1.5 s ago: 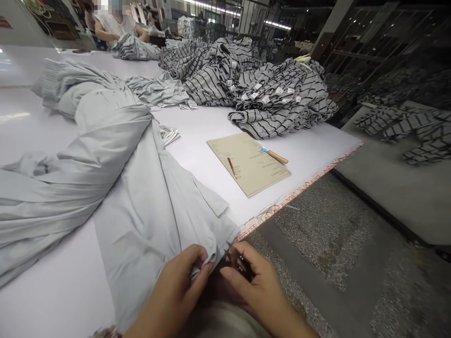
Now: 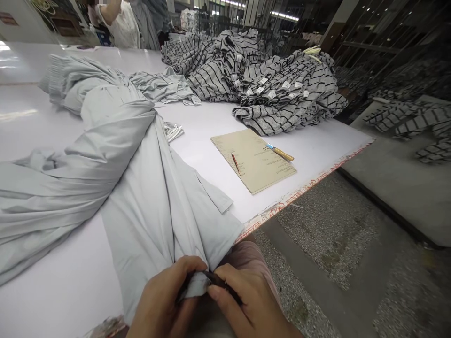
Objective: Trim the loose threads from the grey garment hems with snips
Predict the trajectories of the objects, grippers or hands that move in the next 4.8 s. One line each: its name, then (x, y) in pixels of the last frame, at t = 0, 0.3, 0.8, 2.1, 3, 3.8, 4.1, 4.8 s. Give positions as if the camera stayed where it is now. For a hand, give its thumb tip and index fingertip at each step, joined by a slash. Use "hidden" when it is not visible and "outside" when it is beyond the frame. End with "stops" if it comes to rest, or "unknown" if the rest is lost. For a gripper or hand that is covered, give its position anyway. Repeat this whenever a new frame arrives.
dark thread snips: (222, 284) (217, 275) (218, 282) (254, 248) (210, 283) (207, 300) (206, 296) (209, 287)
left hand: (198, 281)/(207, 278) (184, 282)/(188, 268) (192, 264)/(180, 292) (230, 241)/(232, 231) (178, 289)/(175, 278) (197, 290)/(179, 269) unknown
right hand: (213, 288)/(219, 301) (208, 277)/(212, 279) (205, 289)/(215, 291) (244, 245)/(245, 251) (211, 294)/(208, 294) (197, 310)/(204, 312) (195, 294)/(203, 292) (197, 294)/(211, 297)

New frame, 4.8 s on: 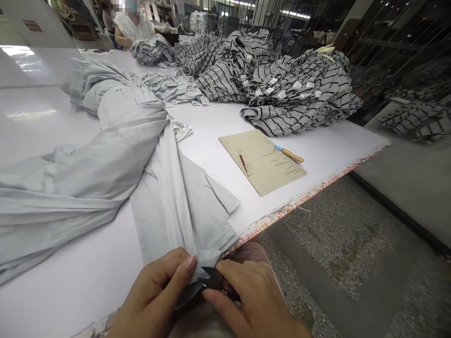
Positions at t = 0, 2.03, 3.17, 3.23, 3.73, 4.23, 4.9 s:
dark thread snips: (218, 283) (215, 260) (224, 250) (229, 241) (203, 265) (213, 267) (207, 268)
bundle of light grey garments: (147, 169) (152, 160) (141, 168) stops
left hand: (203, 254)/(186, 292) (197, 264)/(194, 251) (187, 253)/(185, 253) (188, 248)/(181, 266) (189, 241)/(178, 276) (191, 246)/(183, 275) (192, 242)/(180, 274)
right hand: (207, 288)/(220, 293) (209, 268)/(209, 267) (213, 250)/(214, 256) (215, 244)/(219, 251) (193, 270)/(206, 276) (199, 271)/(213, 282) (197, 271)/(210, 282)

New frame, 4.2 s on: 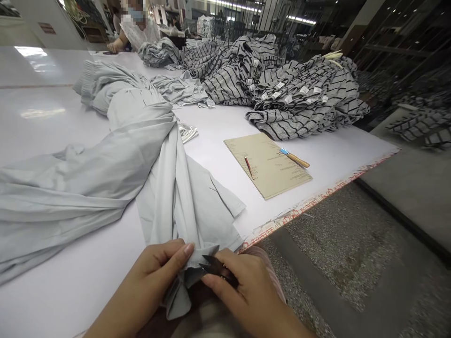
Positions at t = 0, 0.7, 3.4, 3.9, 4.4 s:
dark thread snips: (220, 270) (214, 271) (249, 263) (220, 299) (215, 300)
left hand: (199, 249)/(190, 278) (201, 245)/(187, 277) (208, 277)/(202, 292) (182, 280)/(188, 239) (201, 290)/(206, 267)
right hand: (206, 275)/(220, 286) (204, 275)/(216, 286) (229, 268)/(236, 266) (221, 308)/(215, 305) (199, 317)/(208, 309)

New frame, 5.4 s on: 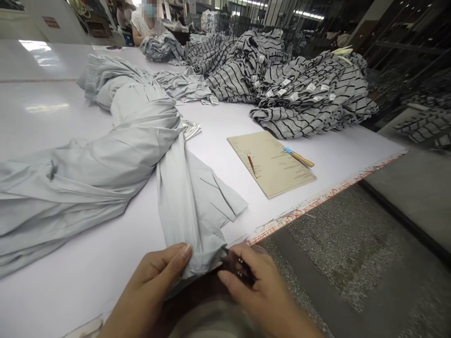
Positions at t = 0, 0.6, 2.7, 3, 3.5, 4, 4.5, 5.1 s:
dark thread snips: (238, 267) (220, 284) (219, 270) (212, 268) (212, 280) (206, 281) (208, 275) (221, 247)
left hand: (202, 252)/(195, 272) (204, 249)/(188, 289) unknown
right hand: (223, 271)/(230, 275) (206, 291)/(216, 288) (200, 281)/(205, 270) (202, 277)/(204, 275) (193, 289)/(202, 287) (192, 291)/(200, 290) (195, 278)/(201, 288) (209, 249)/(209, 254)

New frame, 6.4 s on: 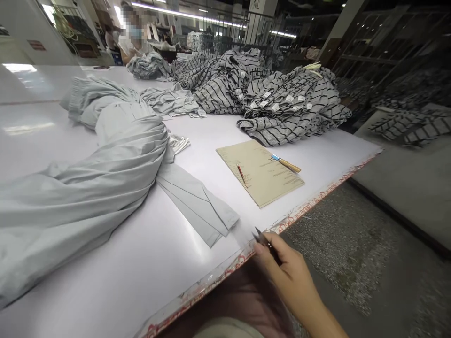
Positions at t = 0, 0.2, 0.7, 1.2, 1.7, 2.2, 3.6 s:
dark thread snips: (267, 246) (263, 246) (254, 255) (206, 281) (196, 298) (197, 294) (196, 286)
bundle of light grey garments: (133, 166) (133, 165) (126, 164) (119, 163) (119, 164) (121, 164) (123, 167)
right hand: (255, 244)/(256, 253) (253, 244)/(254, 255) (242, 253)/(249, 266) (190, 287)/(193, 288) (179, 315)/(189, 308) (180, 309)/(187, 305) (187, 293)/(200, 298)

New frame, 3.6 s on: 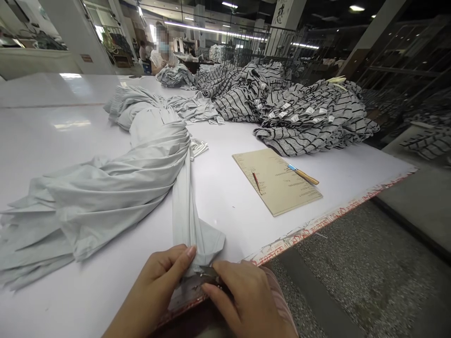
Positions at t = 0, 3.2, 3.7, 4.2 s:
bundle of light grey garments: (155, 163) (160, 181) (125, 171) (145, 174)
left hand: (203, 244)/(184, 277) (146, 203)/(152, 202) unknown

